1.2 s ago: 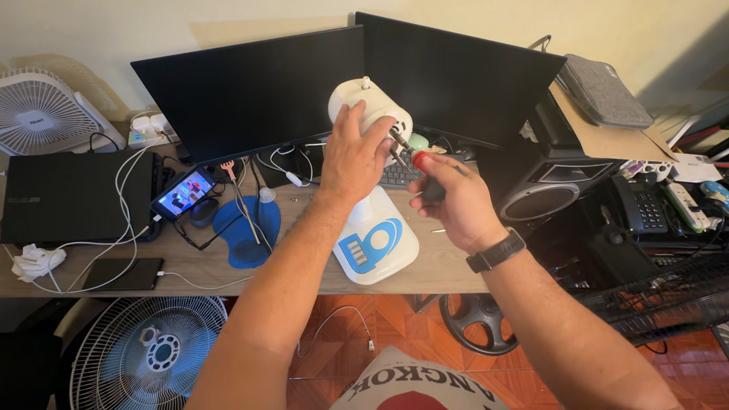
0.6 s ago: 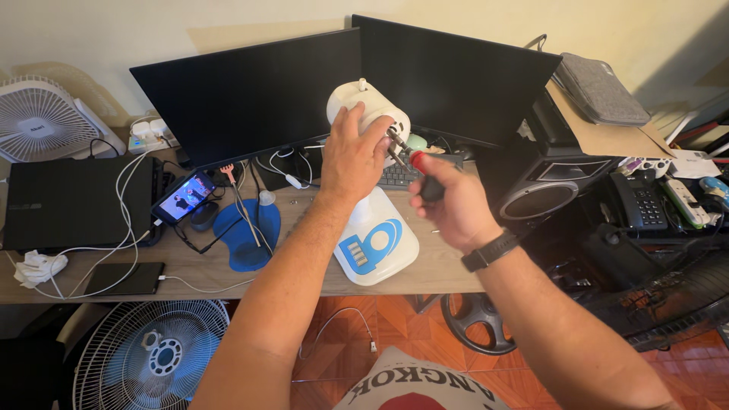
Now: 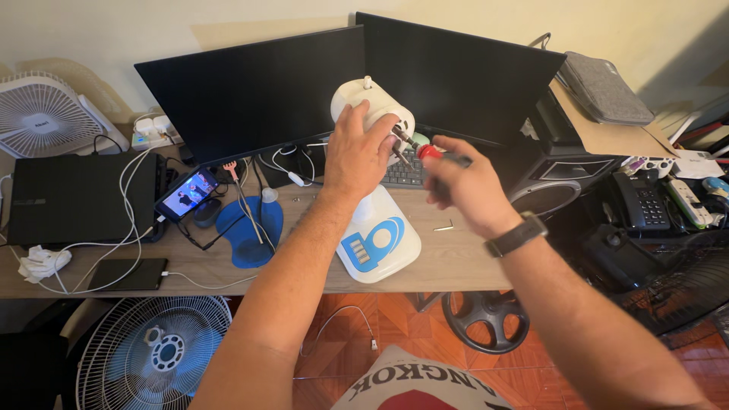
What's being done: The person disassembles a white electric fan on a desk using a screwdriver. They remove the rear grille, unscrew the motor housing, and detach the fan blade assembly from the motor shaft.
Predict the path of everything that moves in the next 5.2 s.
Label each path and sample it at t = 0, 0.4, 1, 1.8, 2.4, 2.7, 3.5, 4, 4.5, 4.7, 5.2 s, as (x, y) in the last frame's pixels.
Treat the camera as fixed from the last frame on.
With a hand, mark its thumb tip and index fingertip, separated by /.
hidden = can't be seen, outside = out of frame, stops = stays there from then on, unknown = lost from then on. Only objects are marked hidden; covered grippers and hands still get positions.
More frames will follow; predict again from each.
white desk fan with blue-patterned base, no blades: (367, 202) (369, 201) (369, 202) (374, 200) (370, 182) (376, 176) (390, 168) (391, 168) (386, 158) stops
red and black screwdriver: (427, 153) (423, 157) (428, 151) (430, 154) (439, 160) (437, 155) (436, 160) (432, 166) (448, 105) (416, 110) (403, 109)
left hand: (391, 142)/(395, 119) (391, 142)/(394, 119) (392, 144)/(395, 120) (394, 142)/(398, 115) (385, 108)/(349, 68) (380, 153)/(353, 80) (384, 147)/(413, 101) (385, 148)/(413, 100) (382, 148)/(349, 80) (373, 150)/(343, 97) (362, 144)/(326, 105)
right hand: (430, 163)/(431, 143) (421, 167)/(419, 156) (422, 168)/(421, 148) (425, 165)/(421, 153) (432, 178)/(434, 146) (433, 174)/(433, 142) (433, 180)/(435, 147) (426, 186)/(431, 151) (435, 130)/(436, 107) (411, 127)/(406, 111) (389, 129)/(388, 114)

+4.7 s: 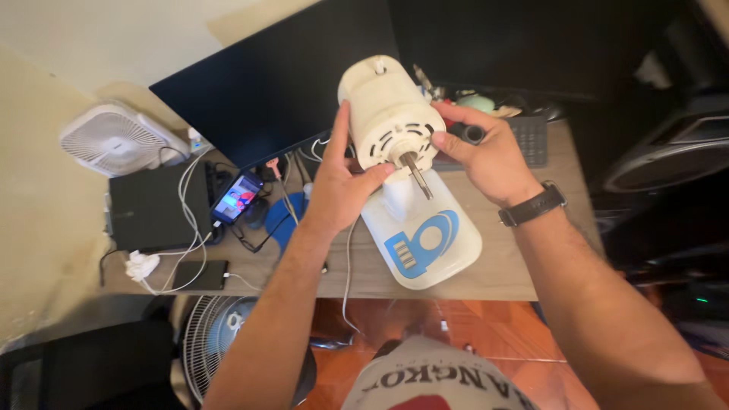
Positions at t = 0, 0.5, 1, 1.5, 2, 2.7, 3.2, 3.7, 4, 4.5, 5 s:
white desk fan with blue-patterned base, no blades: (398, 182) (407, 175) (410, 181) (415, 179) (416, 178) (402, 197) (374, 216) (372, 218) (374, 219) (372, 221) (367, 223)
red and black screwdriver: (441, 106) (429, 103) (428, 109) (433, 108) (432, 110) (472, 199) (416, 231) (419, 227) (432, 213) (434, 211) (423, 218)
left hand: (385, 171)/(342, 105) (374, 160)/(328, 116) (368, 159)/(334, 130) (368, 161)/(352, 98) (365, 166)/(370, 100) (375, 190)/(384, 129) (373, 194)/(384, 137) (375, 194)/(388, 134) (376, 196)/(388, 133) (376, 195)/(389, 135) (374, 196)/(383, 137)
right hand: (433, 133)/(430, 107) (411, 133)/(409, 113) (408, 135)/(407, 117) (409, 131)/(406, 119) (409, 138)/(406, 123) (462, 218)/(472, 174) (414, 253)/(418, 208) (413, 249)/(421, 205) (422, 235)/(430, 192) (431, 222)/(435, 191) (416, 237)/(423, 193)

